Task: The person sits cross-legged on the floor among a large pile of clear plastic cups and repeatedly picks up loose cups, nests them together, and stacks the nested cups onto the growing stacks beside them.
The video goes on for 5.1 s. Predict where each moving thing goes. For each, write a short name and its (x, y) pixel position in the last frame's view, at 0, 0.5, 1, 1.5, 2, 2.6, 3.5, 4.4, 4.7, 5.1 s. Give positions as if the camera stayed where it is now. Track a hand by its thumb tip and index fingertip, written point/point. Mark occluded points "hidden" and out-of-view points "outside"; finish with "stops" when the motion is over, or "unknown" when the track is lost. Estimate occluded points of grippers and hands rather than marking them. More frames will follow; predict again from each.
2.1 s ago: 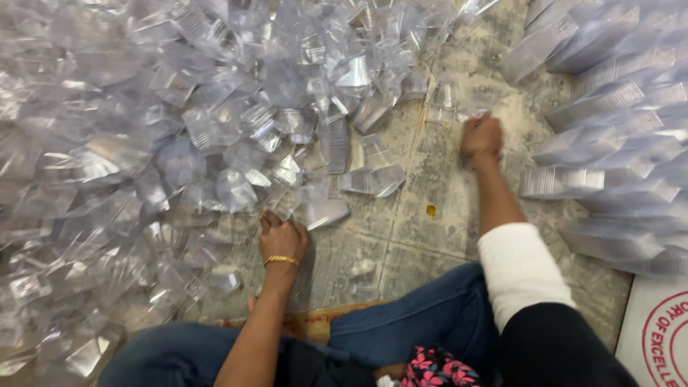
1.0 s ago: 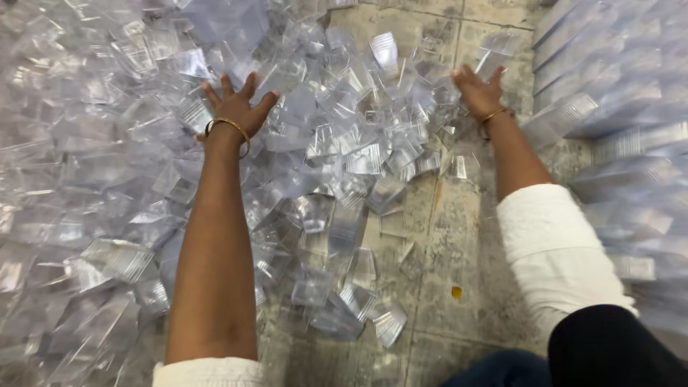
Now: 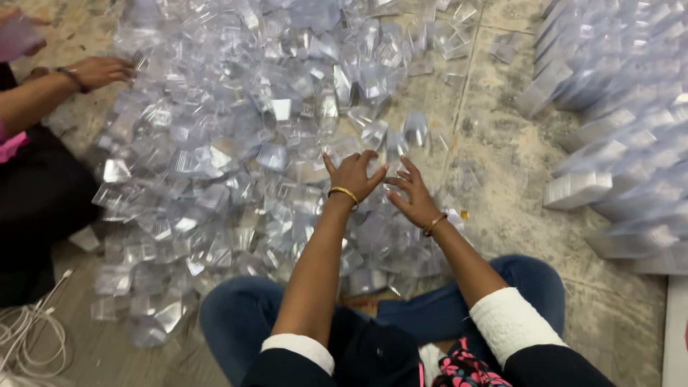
stack of nested clear plastic cups: hidden (310, 199) (328, 203) (355, 223) (375, 243) (387, 238) (357, 222) (350, 256) (364, 263) (362, 264)
clear plastic cup: hidden hidden (420, 220) (421, 225) (400, 234) hidden hidden hidden hidden hidden
clear plastic cup: hidden hidden hidden hidden hidden hidden (398, 198) (409, 234) (400, 250) (395, 251)
left hand: (384, 171)/(373, 159) (319, 205)/(304, 180) (346, 200)/(328, 188) (347, 202)/(355, 201) (377, 222)/(390, 229) (374, 220)/(386, 233) (345, 205)/(349, 201) (351, 228)/(356, 226) (372, 236)/(377, 246) (373, 240)/(378, 249)
right hand: (385, 196)/(384, 177) (379, 255)/(373, 222) (409, 260)/(406, 227) (433, 229)/(428, 216) (410, 233)/(405, 212) (400, 254)/(399, 238) (401, 203)/(398, 188) (427, 224)/(426, 219) (416, 237)/(414, 230) (411, 238)/(408, 230)

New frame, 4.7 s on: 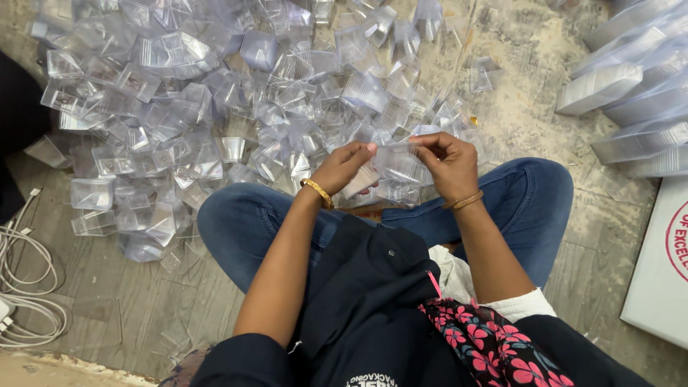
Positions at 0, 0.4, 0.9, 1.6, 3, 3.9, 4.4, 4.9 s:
stack of nested clear plastic cups: (361, 178) (360, 178) (374, 191) (361, 167) (358, 173) (365, 173) (342, 149) (349, 151)
clear plastic cup: hidden hidden (428, 142) (428, 142) (440, 139) (402, 141) hidden hidden
short stack of clear plastic cups: (365, 94) (365, 94) (365, 94) (365, 94) (365, 94) (365, 94) (360, 90) (416, 125)
left hand: (371, 149)/(374, 160) (372, 153)/(376, 164) (385, 173)/(377, 138) (366, 144)/(364, 134) (366, 143)/(374, 137) (370, 149)/(377, 141) (328, 113)/(343, 118) (336, 115)/(350, 118)
right hand: (417, 149)/(415, 142) (412, 150)/(409, 142) (401, 170)/(394, 161) (442, 117)/(444, 109) (459, 132)/(461, 125) (424, 156)/(423, 135) (355, 110)/(357, 80) (415, 144)/(430, 113)

